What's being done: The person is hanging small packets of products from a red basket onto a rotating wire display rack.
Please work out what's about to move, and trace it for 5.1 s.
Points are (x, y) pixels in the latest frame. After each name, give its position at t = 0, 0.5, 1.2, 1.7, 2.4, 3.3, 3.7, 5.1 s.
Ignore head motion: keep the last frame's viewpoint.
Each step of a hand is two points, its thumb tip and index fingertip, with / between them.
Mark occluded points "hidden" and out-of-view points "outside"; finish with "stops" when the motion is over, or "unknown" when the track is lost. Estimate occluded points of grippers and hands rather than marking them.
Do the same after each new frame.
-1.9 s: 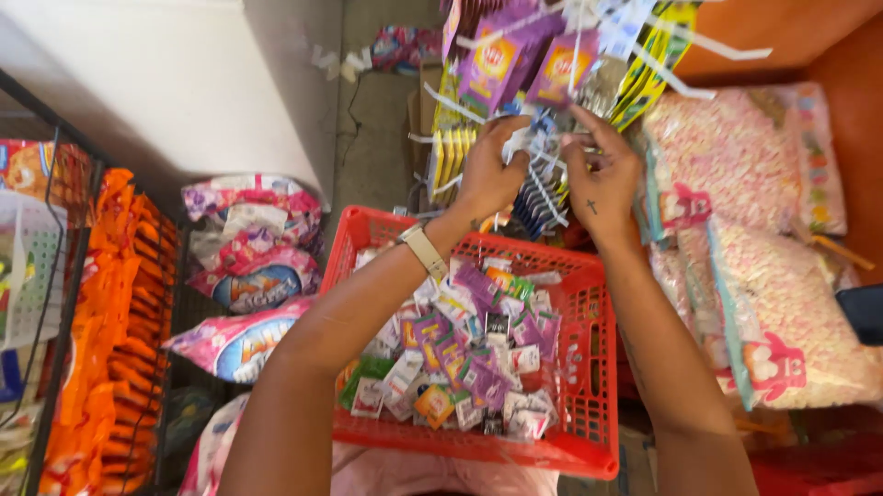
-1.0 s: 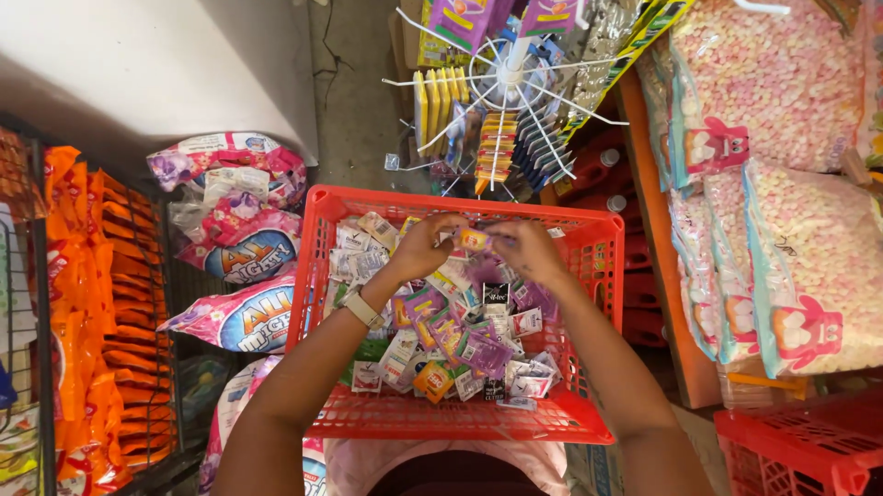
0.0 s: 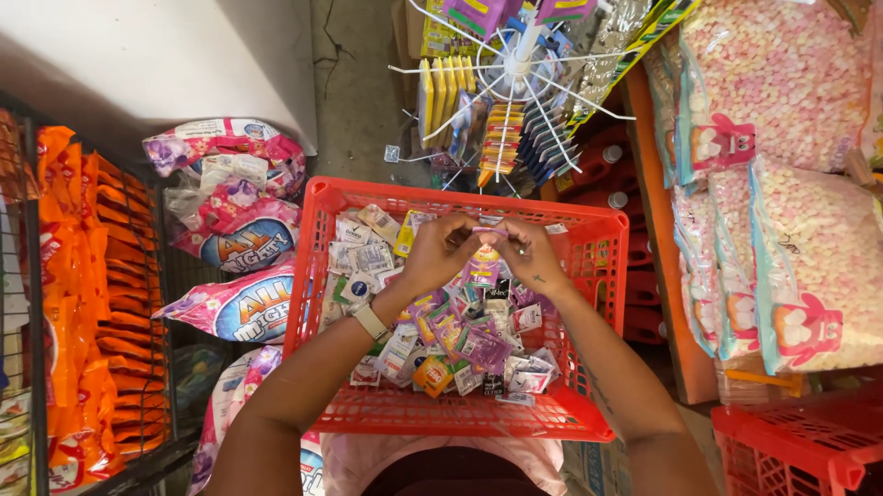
purple OFF! sachet: (484, 258) (486, 255) (483, 241) (487, 239) (591, 112) outside outside hidden
left hand: (485, 236)/(482, 231) (485, 237)/(482, 234) (479, 227)/(476, 225) (484, 231)/(478, 232) (538, 96)/(541, 73) (588, 20)/outside (586, 17)/outside (478, 235)/(489, 254)
right hand: (486, 239)/(485, 242) (498, 228)/(506, 245) (485, 249)/(482, 242) (492, 238)/(487, 239) (600, 102)/(597, 105) outside outside (522, 234)/(520, 224)

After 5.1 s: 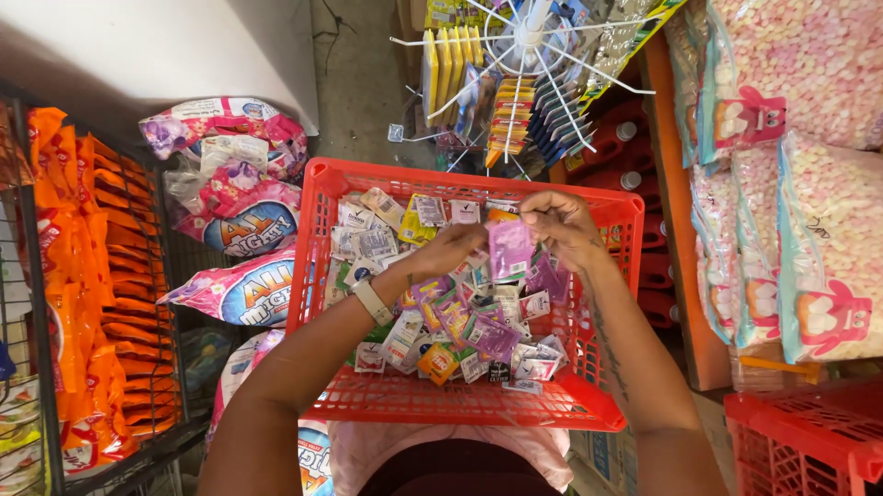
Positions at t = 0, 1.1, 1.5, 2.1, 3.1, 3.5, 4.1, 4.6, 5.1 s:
purple OFF! sachet: (509, 249) (484, 241) (488, 240) (487, 235) (477, 203) (531, 160) (606, 15) outside outside
left hand: (484, 222)/(494, 242) (486, 221)/(486, 220) (489, 217)/(468, 219) (486, 219)/(478, 216) (466, 183)/(471, 191) (511, 205)/(497, 133) (592, 167)/(605, 78) (598, 132)/(618, 22) (566, 99)/(569, 5)
right hand: (530, 222)/(528, 211) (487, 225)/(495, 235) (489, 223)/(495, 234) (487, 225)/(484, 223) (498, 227)/(495, 225) (538, 189)/(562, 153) (620, 72)/outside (629, 40)/outside (596, 24)/outside

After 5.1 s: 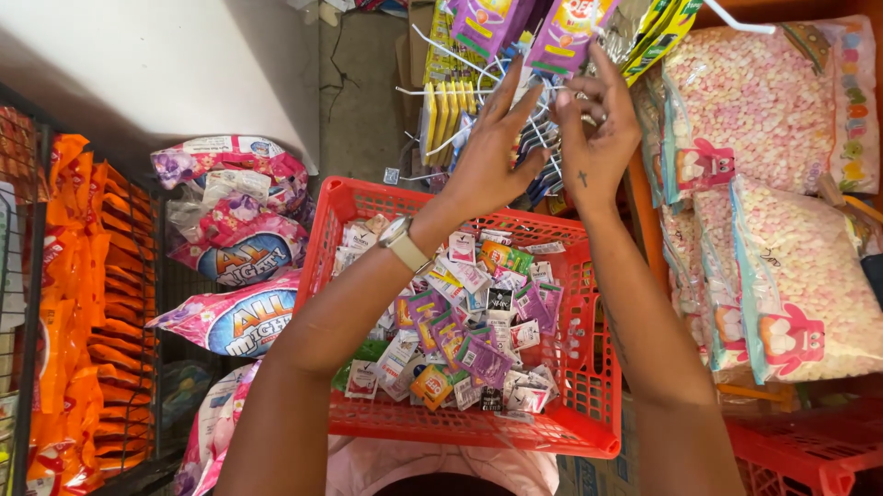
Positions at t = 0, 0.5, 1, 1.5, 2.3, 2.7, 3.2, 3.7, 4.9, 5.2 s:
purple OFF! sachet: (571, 28) outside stops
purple OFF! sachet: hidden hidden hidden hidden (486, 261) (495, 252) (489, 282) (495, 274) (572, 50) (576, 48)
left hand: (544, 151)/(543, 78) (459, 277)/(471, 256) (451, 284)/(463, 261) (421, 300)/(420, 265) (474, 270)/(468, 251) (466, 235)/(473, 237) (487, 268)/(478, 268) (489, 256)/(484, 254) (548, 21)/(561, 4) (554, 21)/(570, 4)
right hand: (566, 93)/(601, 42) (484, 254)/(479, 246) (495, 279)/(499, 261) (505, 287)/(501, 273) (505, 261)/(502, 258) (509, 260)/(497, 242) (488, 267)/(485, 259) (497, 242)/(496, 257) (590, 40)/(612, 9) (596, 41)/(615, 8)

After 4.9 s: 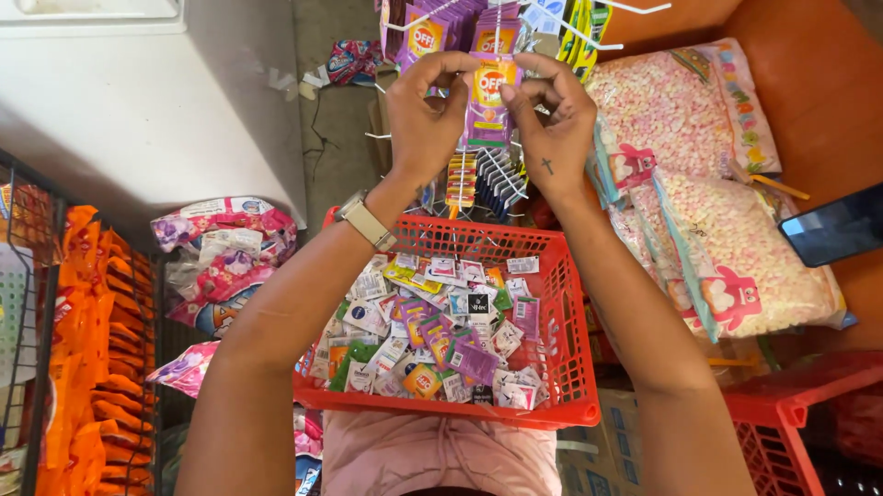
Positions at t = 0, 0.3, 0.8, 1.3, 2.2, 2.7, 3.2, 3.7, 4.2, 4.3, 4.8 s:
purple OFF! sachet: (490, 99) (491, 98) (494, 66) hidden hidden hidden hidden hidden hidden hidden hidden
purple OFF! sachet: (437, 339) (437, 339) (437, 339) (437, 339) (414, 339) (429, 274) (433, 293) (429, 295) (426, 288) (425, 287) (435, 271)
left hand: (465, 77)/(473, 63) (468, 77)/(478, 63) (479, 111)/(479, 56) (463, 248)/(458, 215) (427, 282)/(433, 271) (433, 276)/(430, 287) (448, 295)/(440, 298) (443, 286)/(434, 295) (439, 284)/(439, 289) (436, 283)/(441, 282) (439, 282)/(440, 256)
right hand: (504, 89)/(519, 62) (508, 91)/(518, 62) (510, 90)/(512, 52) (477, 255)/(468, 249) (431, 356)/(441, 348) (459, 281)/(464, 282) (451, 286)/(456, 292) (450, 283)/(449, 292) (449, 297)/(447, 286) (449, 299)/(446, 288) (456, 283)/(466, 256)

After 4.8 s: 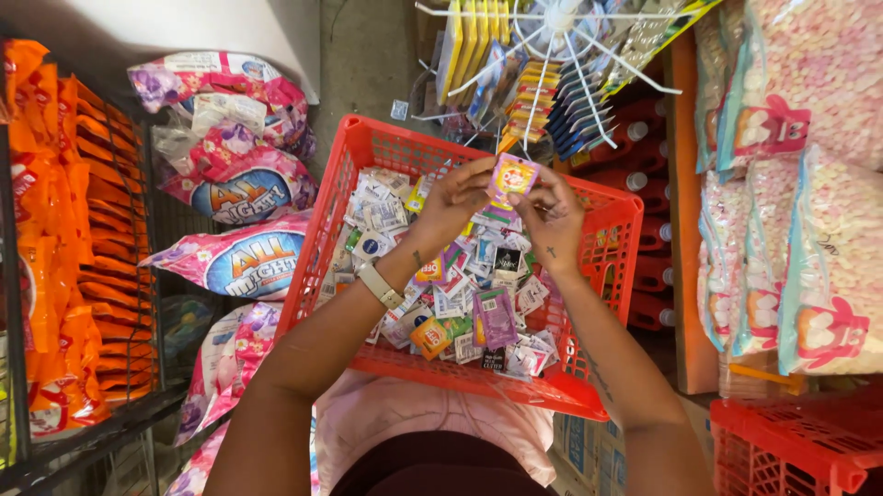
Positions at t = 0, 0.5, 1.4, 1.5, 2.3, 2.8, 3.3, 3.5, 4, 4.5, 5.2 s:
purple OFF! sachet: (510, 183) (621, 95) outside outside hidden hidden hidden hidden hidden hidden hidden
purple OFF! sachet: (429, 269) (429, 269) (429, 269) (429, 269) (429, 269) (459, 243) (488, 217) (484, 201) (476, 221) (474, 224) (466, 215)
left hand: (492, 194)/(498, 163) (536, 180)/(556, 75) (602, 70)/outside (603, 52)/outside (475, 178)/(482, 149) (461, 191)/(469, 173) (491, 210)/(501, 216) (484, 207)/(486, 196) (482, 201)/(477, 198) (478, 198)/(466, 197) (473, 194)/(471, 185)
right hand: (512, 198)/(530, 168) (604, 114)/(683, 49) outside outside (489, 202)/(483, 194) (441, 255)/(433, 243) (514, 195)/(504, 197) (528, 176)/(505, 171) (492, 198)/(495, 208) (487, 197)/(478, 204) (487, 207)/(483, 200)

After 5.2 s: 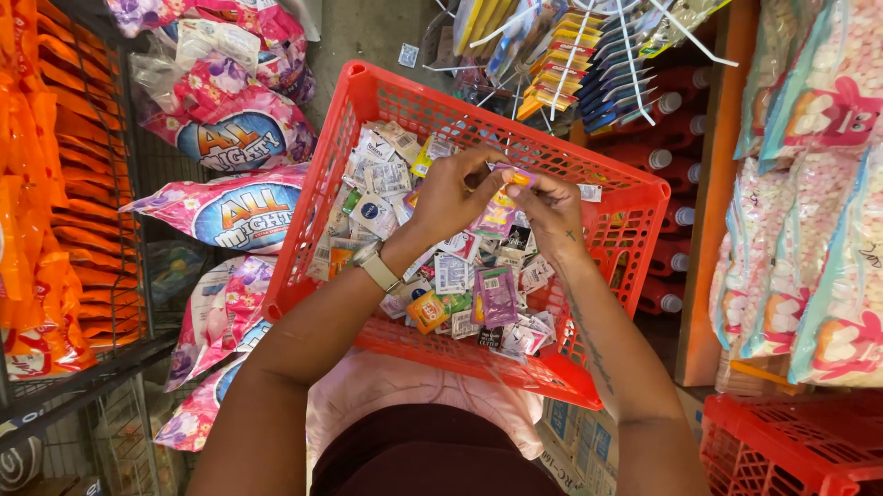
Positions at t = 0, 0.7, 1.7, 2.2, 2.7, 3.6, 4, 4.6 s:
purple OFF! sachet: (502, 203) (505, 209) (505, 181) (610, 124) outside outside outside hidden
purple OFF! sachet: (410, 203) (410, 203) (410, 203) (410, 203) (410, 203) hidden hidden (451, 222)
left hand: (502, 175)/(500, 166) (498, 185)/(495, 179) (492, 154)/(497, 154) (548, 145)/(557, 103) (678, 139)/(727, 85) (688, 111)/(738, 57) (681, 46)/outside (479, 153)/(485, 123)
right hand: (514, 190)/(510, 183) (515, 199)/(518, 221) (510, 190)/(515, 167) (609, 127)/(674, 93) (798, 7)/outside outside outside (472, 214)/(466, 206)

